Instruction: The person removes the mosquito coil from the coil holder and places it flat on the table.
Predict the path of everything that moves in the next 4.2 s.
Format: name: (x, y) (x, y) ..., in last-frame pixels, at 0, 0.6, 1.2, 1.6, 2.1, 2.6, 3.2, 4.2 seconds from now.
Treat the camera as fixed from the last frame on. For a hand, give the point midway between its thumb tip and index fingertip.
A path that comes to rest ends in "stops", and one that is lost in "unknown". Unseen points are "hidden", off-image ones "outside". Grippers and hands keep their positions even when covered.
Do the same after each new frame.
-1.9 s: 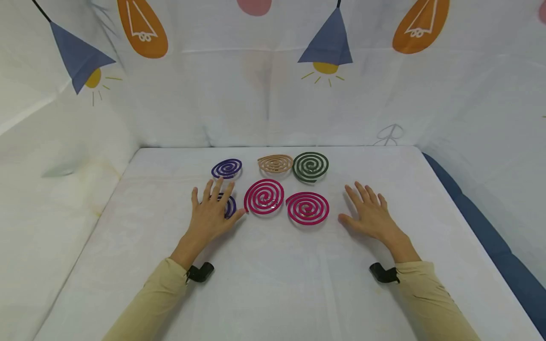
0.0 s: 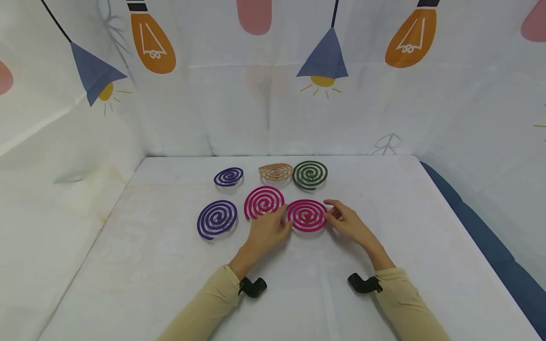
pink mosquito coil: (307, 215) (306, 212) (319, 206) (330, 205) (339, 204) (339, 211) stops
left hand: (290, 217) (293, 216) (306, 210) (317, 208) (325, 207) (324, 217) (314, 209) (256, 190)
right hand: (327, 211) (327, 209) (339, 202) (350, 202) (361, 202) (359, 211) (341, 205) (291, 201)

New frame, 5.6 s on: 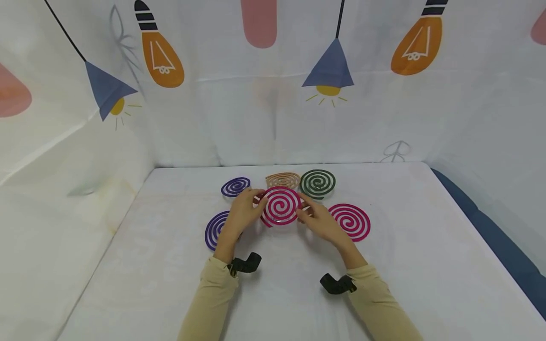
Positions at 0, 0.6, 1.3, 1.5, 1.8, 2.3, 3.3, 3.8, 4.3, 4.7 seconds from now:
pink mosquito coil: (280, 206) (315, 206) (345, 216) (348, 219) stops
left hand: (267, 197) (297, 201) (327, 211) (330, 216) (332, 220) (329, 216) (257, 206) (227, 209) (217, 215) (214, 222)
right hand: (298, 204) (333, 196) (359, 207) (362, 211) (364, 213) (363, 207) (298, 210) (269, 216) (247, 225) (242, 227)

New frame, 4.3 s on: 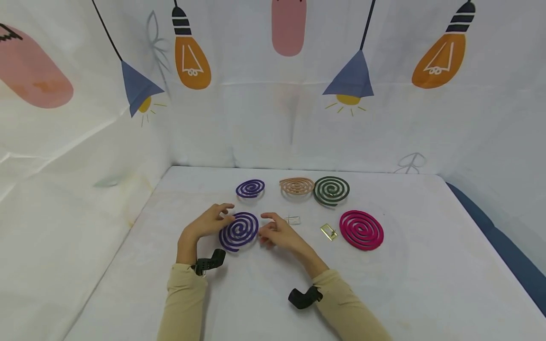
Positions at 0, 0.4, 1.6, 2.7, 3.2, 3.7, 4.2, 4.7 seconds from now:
large purple mosquito coil: (239, 231) (239, 232) (272, 223) (341, 218) (357, 224) (362, 227) stops
left hand: (232, 215) (229, 221) (256, 213) (324, 215) (340, 220) (345, 226) (342, 225) (323, 202)
right hand: (260, 226) (256, 228) (291, 216) (360, 208) (376, 214) (379, 217) (380, 217) (368, 195)

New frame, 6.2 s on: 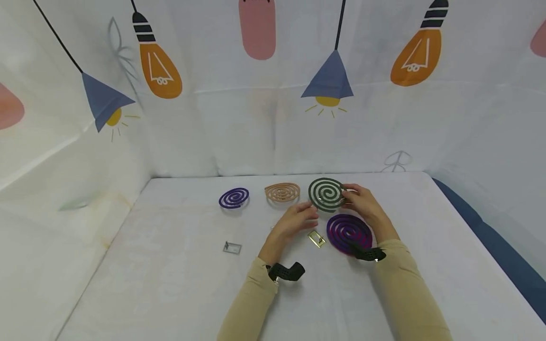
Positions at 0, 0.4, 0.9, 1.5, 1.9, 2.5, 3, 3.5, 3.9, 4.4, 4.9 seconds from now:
green mosquito coil: (327, 194) (337, 201) (344, 220) (346, 228) stops
tan mosquito coil: (282, 192) (282, 192) (282, 192) (282, 192) (282, 192) (282, 192) (282, 192) (282, 192) (284, 191) (292, 192) (312, 201)
left hand: (316, 208) (320, 208) (326, 220) (328, 227) (318, 216) (272, 188) (268, 191) (269, 192) (271, 193) (281, 195) (301, 202)
right hand: (345, 190) (356, 198) (363, 216) (365, 225) (360, 216) (320, 193) (306, 188) (299, 188) (299, 188) (309, 190) (330, 200)

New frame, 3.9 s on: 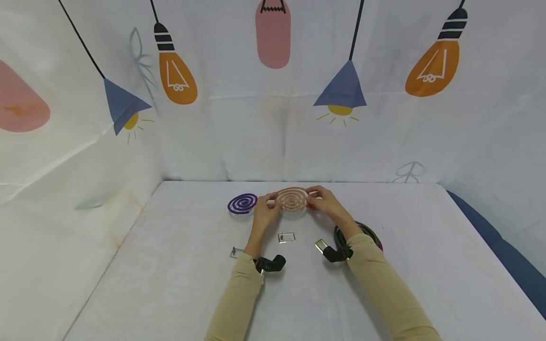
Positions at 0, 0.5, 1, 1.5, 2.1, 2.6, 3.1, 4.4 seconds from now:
tan mosquito coil: (293, 199) (301, 200) (321, 210) (344, 223) (355, 232) (358, 237) stops
left hand: (279, 200) (289, 203) (310, 210) (331, 220) (344, 229) (346, 233) (335, 225) (240, 200)
right hand: (308, 196) (319, 199) (340, 210) (361, 225) (375, 236) (376, 242) (364, 231) (277, 206)

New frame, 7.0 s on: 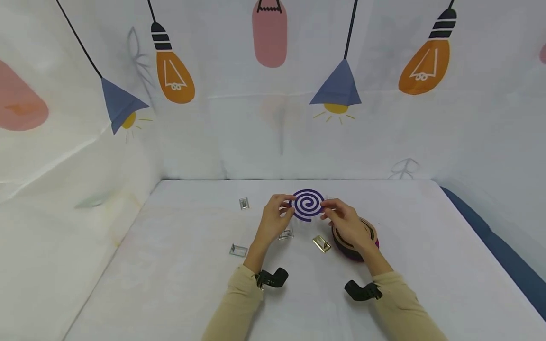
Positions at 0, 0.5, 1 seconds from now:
small purple mosquito coil: (307, 204) (336, 215) (351, 227)
left hand: (295, 206) (326, 218) (340, 228)
right hand: (325, 209) (356, 221) (369, 230)

